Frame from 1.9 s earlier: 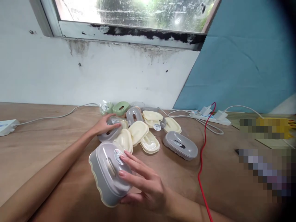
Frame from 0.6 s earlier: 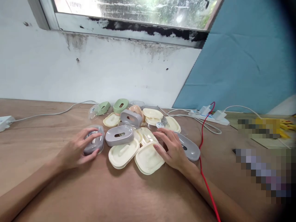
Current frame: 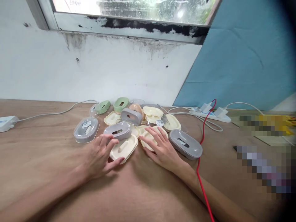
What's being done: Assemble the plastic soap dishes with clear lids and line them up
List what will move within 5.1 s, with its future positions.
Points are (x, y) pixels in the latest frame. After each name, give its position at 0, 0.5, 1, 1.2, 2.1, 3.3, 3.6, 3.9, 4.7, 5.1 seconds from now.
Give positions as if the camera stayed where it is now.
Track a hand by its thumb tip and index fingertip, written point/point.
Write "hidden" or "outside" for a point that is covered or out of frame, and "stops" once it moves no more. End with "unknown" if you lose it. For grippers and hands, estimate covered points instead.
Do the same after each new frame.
grey slotted soap dish insert: (117, 131) (116, 137) (118, 155) (124, 162) (127, 170) (125, 172) (122, 166) (119, 161) (122, 158) (121, 162)
cream soap dish base: (124, 149) (116, 169) (126, 180) (126, 180) hidden hidden hidden hidden hidden hidden
clear lid with round sticker: hidden (125, 134) (125, 134) (125, 134) (125, 134) (125, 134) (125, 134) (126, 135) (122, 155) (119, 160)
cream soap dish base: (154, 138) (158, 151) stops
left hand: (119, 155)/(116, 144) (113, 144)/(112, 131) (111, 164)/(112, 144) (118, 177)/(117, 152) (119, 190)/(126, 155) (116, 188)/(125, 159) (111, 179)/(121, 155) (108, 173)/(119, 150) (113, 178)/(115, 132) (115, 182)/(120, 143)
right hand: (145, 147)/(138, 138) (128, 183)/(120, 171) (141, 202)/(140, 168) (138, 199)/(139, 152) (131, 192)/(128, 154) (129, 196)/(124, 156) (135, 176)/(130, 150) (135, 140)/(133, 131) (132, 168)/(133, 144) (129, 181)/(129, 150)

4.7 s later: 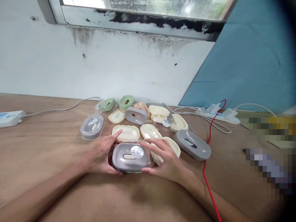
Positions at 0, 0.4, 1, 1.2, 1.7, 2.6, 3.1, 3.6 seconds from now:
grey slotted soap dish insert: (131, 157) (130, 161) (130, 161) (131, 161) (130, 161) (114, 150) (104, 129) (111, 133)
clear lid with round sticker: (133, 155) (131, 160) (131, 160) (132, 160) (131, 159) (114, 148) (105, 127) (111, 131)
cream soap dish base: (126, 133) (126, 133) (126, 133) (126, 133) (126, 133) (126, 133) (126, 133) (134, 146)
left hand: (120, 176)/(122, 131) (123, 180)/(128, 142) (123, 179)/(129, 142) (122, 179)/(128, 142) (120, 178)/(127, 143) (105, 161)/(114, 135) (107, 134)/(103, 118) (115, 143)/(112, 127)
right hand: (140, 168)/(141, 143) (137, 180)/(137, 149) (138, 184)/(135, 148) (137, 179)/(135, 148) (135, 178)/(134, 147) (151, 174)/(140, 141) (141, 158)/(138, 149) (141, 158)/(138, 150)

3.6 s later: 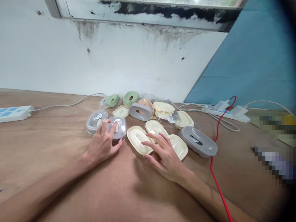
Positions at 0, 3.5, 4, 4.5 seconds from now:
grey slotted soap dish insert: (117, 128) (111, 124) stops
clear lid with round sticker: (117, 126) (111, 122) stops
left hand: (120, 137)/(117, 122) (125, 149)/(122, 152) stops

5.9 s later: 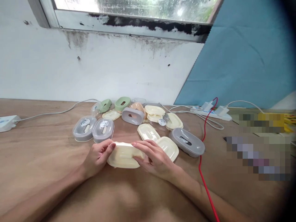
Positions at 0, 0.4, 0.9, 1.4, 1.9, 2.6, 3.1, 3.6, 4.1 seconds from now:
cream soap dish base: (125, 155) (126, 167) (127, 160) (128, 156) (131, 165) (127, 166) (127, 167) (127, 169) (127, 171)
grey slotted soap dish insert: (133, 116) (133, 116) (133, 116) (134, 114) (129, 152) (127, 153) (128, 153) stops
left hand: (114, 144)/(115, 153) (117, 149)/(113, 154) (120, 175)/(126, 149) (122, 168)/(122, 141) (120, 169)/(119, 134) (118, 167)/(122, 138) (116, 167)/(122, 140) (116, 168)/(122, 141) (115, 168)/(123, 142)
right hand: (137, 156)/(132, 144) (130, 187)/(127, 154) (141, 124)/(140, 115) (143, 112)/(141, 113) (140, 140)/(136, 141) (133, 169)/(130, 146) (135, 170)/(129, 143) (134, 173)/(131, 140) (134, 174)/(130, 142)

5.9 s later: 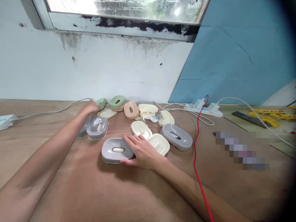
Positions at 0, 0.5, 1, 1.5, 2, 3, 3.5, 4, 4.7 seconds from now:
grey slotted soap dish insert: (98, 127) (98, 127) (98, 127) (98, 127) (98, 127) (98, 127) (98, 127) (92, 124) (92, 125)
grey slotted soap dish insert: (118, 150) (123, 147) (121, 148) (122, 148) (122, 148) (117, 136) (114, 129) (112, 125) (110, 123)
clear lid with round sticker: hidden (120, 137) (120, 145) (121, 145) (122, 145) (117, 134) (115, 127) (112, 122) (111, 121)
cream soap dish base: (141, 129) (141, 129) (141, 129) (141, 129) (141, 129) (141, 129) (139, 129) (130, 139) (122, 154)
right hand: (119, 164)/(121, 137) (130, 159)/(134, 127) (130, 154)/(126, 136) (131, 157)/(129, 140) (131, 157)/(130, 143) (131, 149)/(130, 137) (132, 144)/(132, 137) (132, 156)/(129, 150) (142, 148)/(139, 127)

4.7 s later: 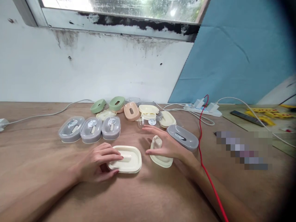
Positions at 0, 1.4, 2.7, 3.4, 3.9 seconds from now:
cream soap dish base: (125, 159) (121, 156) (123, 165) stops
pink slotted soap dish insert: (131, 111) (129, 144) (125, 153) stops
left hand: (117, 168)/(124, 159) (117, 165)/(114, 130) (113, 165)/(119, 141) (113, 166)/(118, 143) (116, 170)/(118, 147)
right hand: (145, 152)/(141, 129) (140, 156)/(137, 149) (128, 170)/(122, 142) (131, 173)/(124, 139) (131, 175)/(125, 142)

